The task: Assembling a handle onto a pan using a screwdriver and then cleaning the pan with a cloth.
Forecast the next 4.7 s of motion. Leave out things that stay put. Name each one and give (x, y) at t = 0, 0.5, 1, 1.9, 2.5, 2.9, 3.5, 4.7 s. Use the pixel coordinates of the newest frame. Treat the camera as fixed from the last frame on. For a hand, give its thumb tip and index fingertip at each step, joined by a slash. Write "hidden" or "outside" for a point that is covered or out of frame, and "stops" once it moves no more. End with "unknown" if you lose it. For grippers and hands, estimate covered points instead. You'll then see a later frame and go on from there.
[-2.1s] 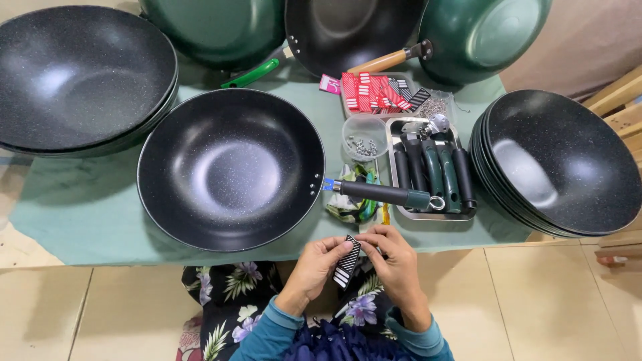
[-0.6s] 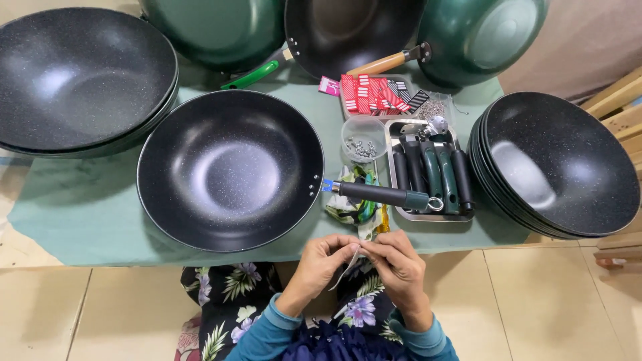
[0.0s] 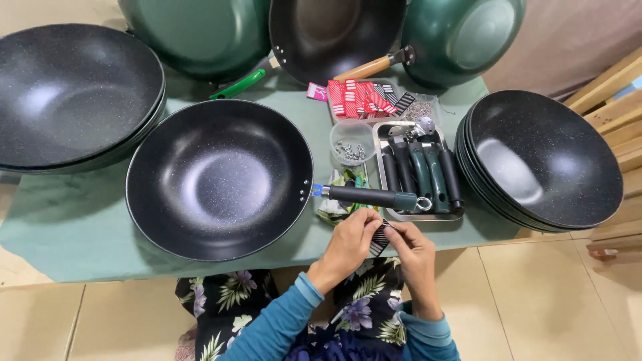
black and white striped tag: (379, 240) (400, 214) (401, 218) (403, 221) (406, 221) (407, 222) hidden (405, 233)
left hand: (375, 225)/(376, 221) (407, 203)/(405, 206) (399, 214)/(397, 220) (404, 214)/(403, 216) (405, 213)/(403, 213) (407, 212)/(404, 213) (413, 212)/(410, 208) (420, 198)/(436, 160)
right hand: (388, 233)/(385, 224) (427, 225)/(424, 223) (423, 208)/(427, 196) (432, 206)/(437, 187) (428, 209)/(439, 195) (431, 210)/(435, 200) (433, 209)/(429, 199) (423, 203)/(427, 193)

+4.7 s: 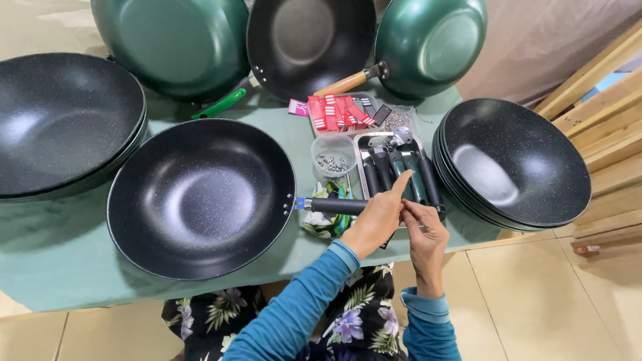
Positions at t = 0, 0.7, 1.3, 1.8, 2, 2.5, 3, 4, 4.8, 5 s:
left hand: (399, 207)/(411, 170) (397, 208)/(407, 189) (398, 210)/(397, 209) stops
right hand: (402, 212)/(405, 202) (403, 210)/(403, 205) (405, 209)/(407, 204) (403, 211)/(404, 201) (402, 212)/(401, 202) (405, 209)/(403, 205) (404, 208)/(412, 197) (401, 208)/(406, 197) (403, 209)/(413, 195) (403, 209)/(416, 193)

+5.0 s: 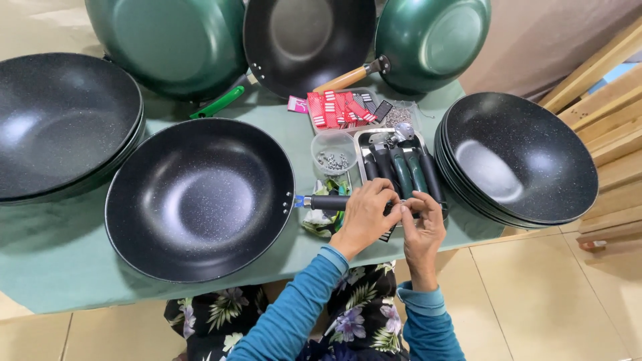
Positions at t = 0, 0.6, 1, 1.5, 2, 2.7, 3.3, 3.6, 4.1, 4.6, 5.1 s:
green and white patterned cloth: (324, 211) (324, 211) (334, 221) (325, 213) (344, 236) (320, 263) (322, 232) (355, 188) (306, 188) (366, 190) (358, 191)
left hand: (398, 204)/(393, 208) (380, 193)/(381, 194) (326, 203)/(331, 200) (319, 231)/(313, 216) (327, 219)/(335, 219) (299, 255)/(308, 249) (291, 221)/(331, 231) (300, 201)/(317, 200) (298, 198)/(312, 205) (295, 199)/(316, 202) (293, 199)/(314, 200)
right hand: (402, 207)/(414, 191) (407, 205)/(410, 196) (347, 233)/(340, 220) (332, 227)/(333, 217) (354, 245)/(351, 241) (358, 243)/(346, 225) (317, 259)/(313, 236) (341, 204)/(347, 178) (307, 211)/(293, 193) (367, 211)/(357, 185) (357, 209)/(348, 190)

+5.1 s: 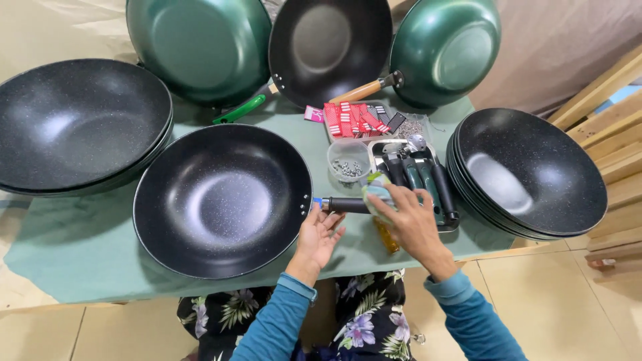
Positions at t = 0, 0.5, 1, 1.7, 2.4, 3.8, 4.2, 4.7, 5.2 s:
black wok with black and green handle: (223, 201) (222, 201) (221, 202) (225, 201) (225, 201) (240, 186) (248, 179) (259, 178) (275, 187)
black and white striped tag: (402, 229) (402, 229) (402, 229) hidden hidden hidden hidden outside (105, 311)
green and white patterned cloth: (379, 197) (347, 191) (405, 211) (383, 204) (356, 198) (369, 271) (302, 220) (250, 229) (300, 190)
left hand: (312, 203)/(332, 205) (310, 202)/(330, 207) (311, 200)/(329, 206) (312, 197)/(334, 208) (309, 197)/(336, 208) (315, 260)/(322, 250) (263, 283)/(274, 266) (165, 290)/(182, 271) (128, 228)/(139, 230)
right hand: (376, 214)/(369, 195) (347, 207)/(335, 193) (386, 199)/(384, 197) (379, 221)/(372, 195) (358, 222)/(347, 203) (373, 293)/(358, 269) (305, 239)/(293, 213) (250, 234)/(262, 230) (308, 200)/(306, 191)

